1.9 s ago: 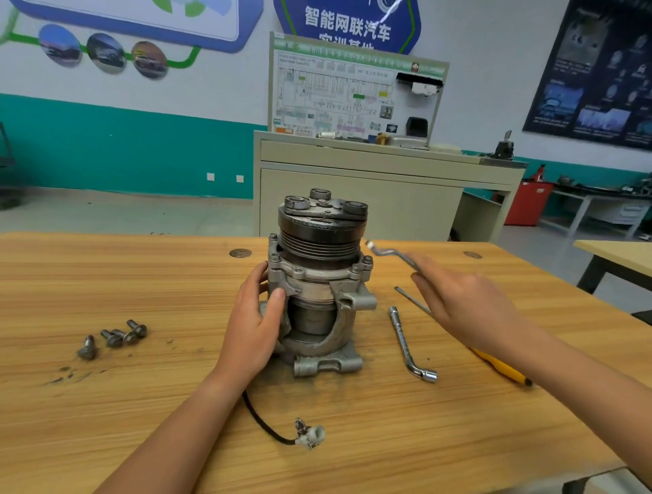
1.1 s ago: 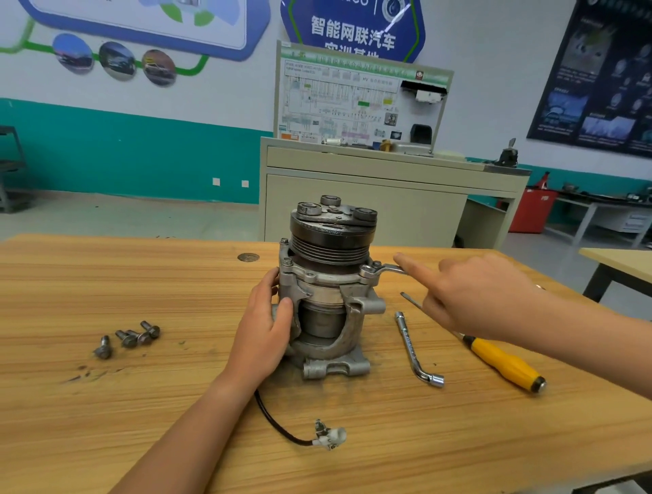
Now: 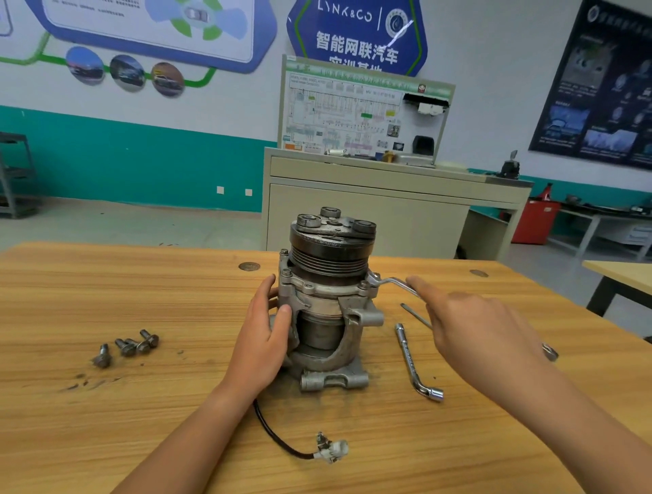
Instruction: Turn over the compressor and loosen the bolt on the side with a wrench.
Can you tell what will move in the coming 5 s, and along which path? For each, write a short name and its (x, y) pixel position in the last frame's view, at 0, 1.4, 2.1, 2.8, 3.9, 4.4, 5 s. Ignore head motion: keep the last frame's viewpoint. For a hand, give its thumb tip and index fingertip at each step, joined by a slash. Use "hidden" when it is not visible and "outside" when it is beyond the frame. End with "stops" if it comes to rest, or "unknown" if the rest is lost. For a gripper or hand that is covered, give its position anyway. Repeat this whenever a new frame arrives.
silver offset ring wrench: (407, 289) (393, 274) (410, 287) (391, 284) (377, 270) (415, 296) (390, 284)
right hand: (431, 302)/(402, 254) (432, 296)/(406, 269) (408, 301)/(397, 292) (429, 301)/(409, 287) (407, 280)/(392, 272) (424, 314)/(407, 274) (413, 292)/(388, 253)

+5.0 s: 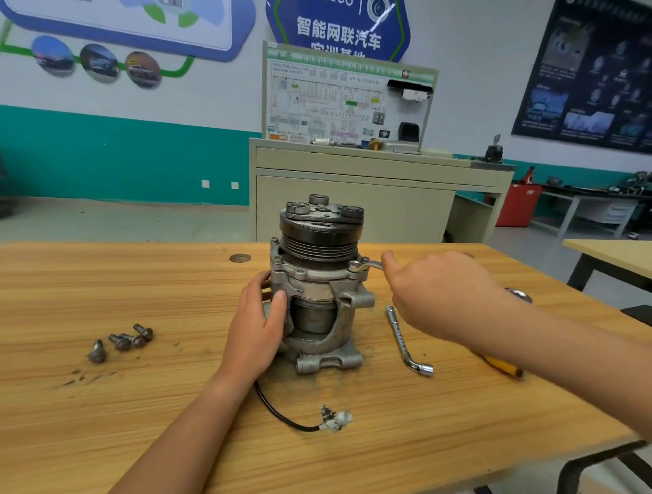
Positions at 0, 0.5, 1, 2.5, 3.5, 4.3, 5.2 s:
silver offset ring wrench: (379, 266) (364, 249) (396, 276) (409, 248) (373, 249) (401, 271) (394, 220)
left hand: (280, 287)/(274, 263) (281, 291)/(272, 264) (283, 290)/(274, 265) (279, 289)/(266, 268) (292, 305)/(275, 328) (277, 297)/(256, 333) (293, 312)/(278, 329)
right hand: (401, 272)/(376, 236) (381, 238)/(365, 229) (402, 285)/(380, 259) (403, 259)/(394, 250) (391, 243)/(374, 231) (425, 282)/(409, 269) (392, 233)/(387, 220)

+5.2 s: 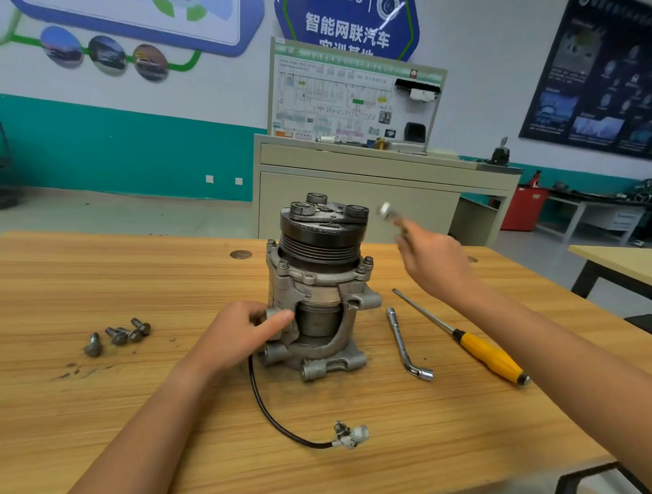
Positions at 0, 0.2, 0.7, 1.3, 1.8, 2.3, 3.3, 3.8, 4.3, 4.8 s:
silver offset ring wrench: (397, 221) (414, 252) (393, 267) (372, 246) (408, 270) (402, 264) (398, 270) (399, 302) (414, 278) (398, 266)
left hand: (291, 311)/(276, 328) (295, 313)/(284, 331) (290, 314)/(281, 332) (288, 318)/(269, 332) (289, 315)/(263, 335) (288, 312)/(264, 336) (289, 312)/(261, 331) (289, 312)/(266, 332) (291, 312)/(262, 335) (289, 311)/(268, 337)
right hand: (396, 235)/(390, 221) (421, 267)/(404, 239) (423, 280)/(390, 246) (387, 242)/(382, 237) (420, 270)/(394, 244) (416, 271)/(411, 258) (435, 281)/(398, 251) (423, 298)/(422, 301) (415, 287)/(422, 289) (420, 280)/(400, 260)

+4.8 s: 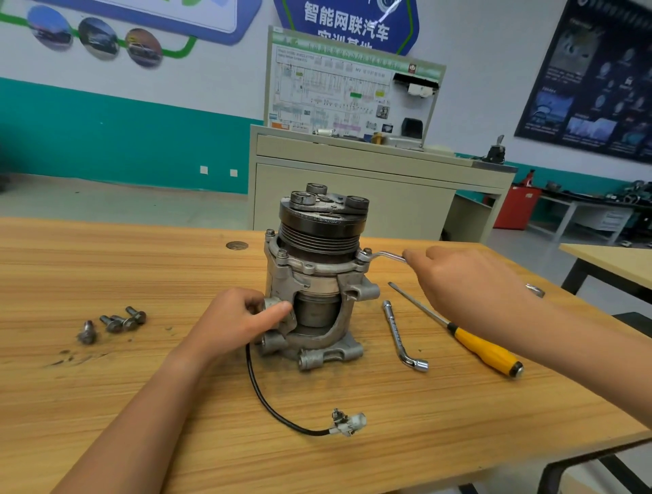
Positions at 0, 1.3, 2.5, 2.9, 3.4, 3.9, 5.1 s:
silver offset ring wrench: (397, 258) (389, 252) (406, 266) (394, 257) (374, 237) (428, 225) (368, 238)
right hand: (419, 272)/(399, 252) (424, 263)/(404, 252) (405, 271)/(395, 264) (403, 264)/(401, 253) (402, 235)/(384, 225) (424, 236)/(411, 226) (378, 239)/(365, 225)

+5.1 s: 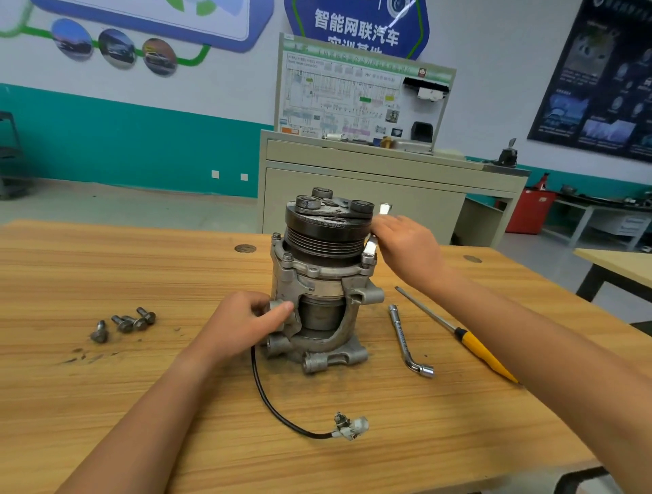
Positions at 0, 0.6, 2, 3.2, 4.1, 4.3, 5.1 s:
silver offset ring wrench: (373, 241) (399, 269) (401, 266) (447, 190) (403, 252) (382, 240) (408, 264)
right hand: (383, 243)/(370, 229) (423, 282)/(397, 243) (422, 276)/(400, 250) (428, 209)/(424, 204) (430, 252)/(409, 239) (410, 235)/(390, 226) (436, 278)/(414, 259)

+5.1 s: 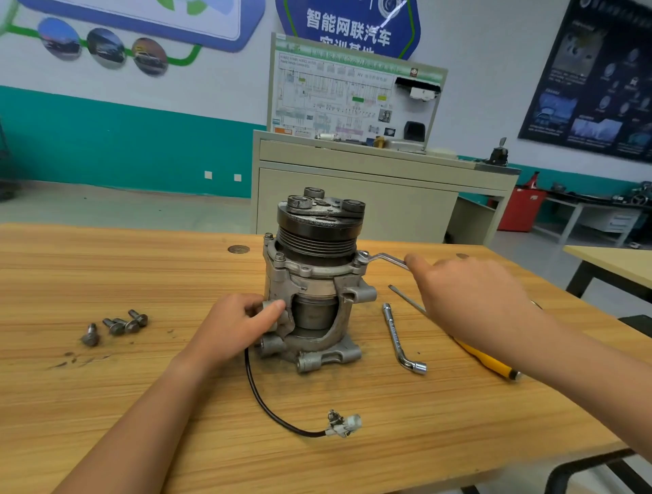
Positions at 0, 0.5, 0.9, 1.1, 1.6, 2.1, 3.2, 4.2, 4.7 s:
silver offset ring wrench: (399, 263) (396, 252) (376, 232) (434, 195) (387, 260) (391, 260) (410, 230) (380, 256) (388, 253)
right hand: (427, 276)/(405, 258) (422, 254)/(398, 236) (388, 226)/(381, 220) (429, 219)/(424, 210) (426, 273)/(398, 247) (405, 269)/(404, 260) (408, 252)/(400, 230) (420, 256)/(390, 241) (428, 250)/(374, 226)

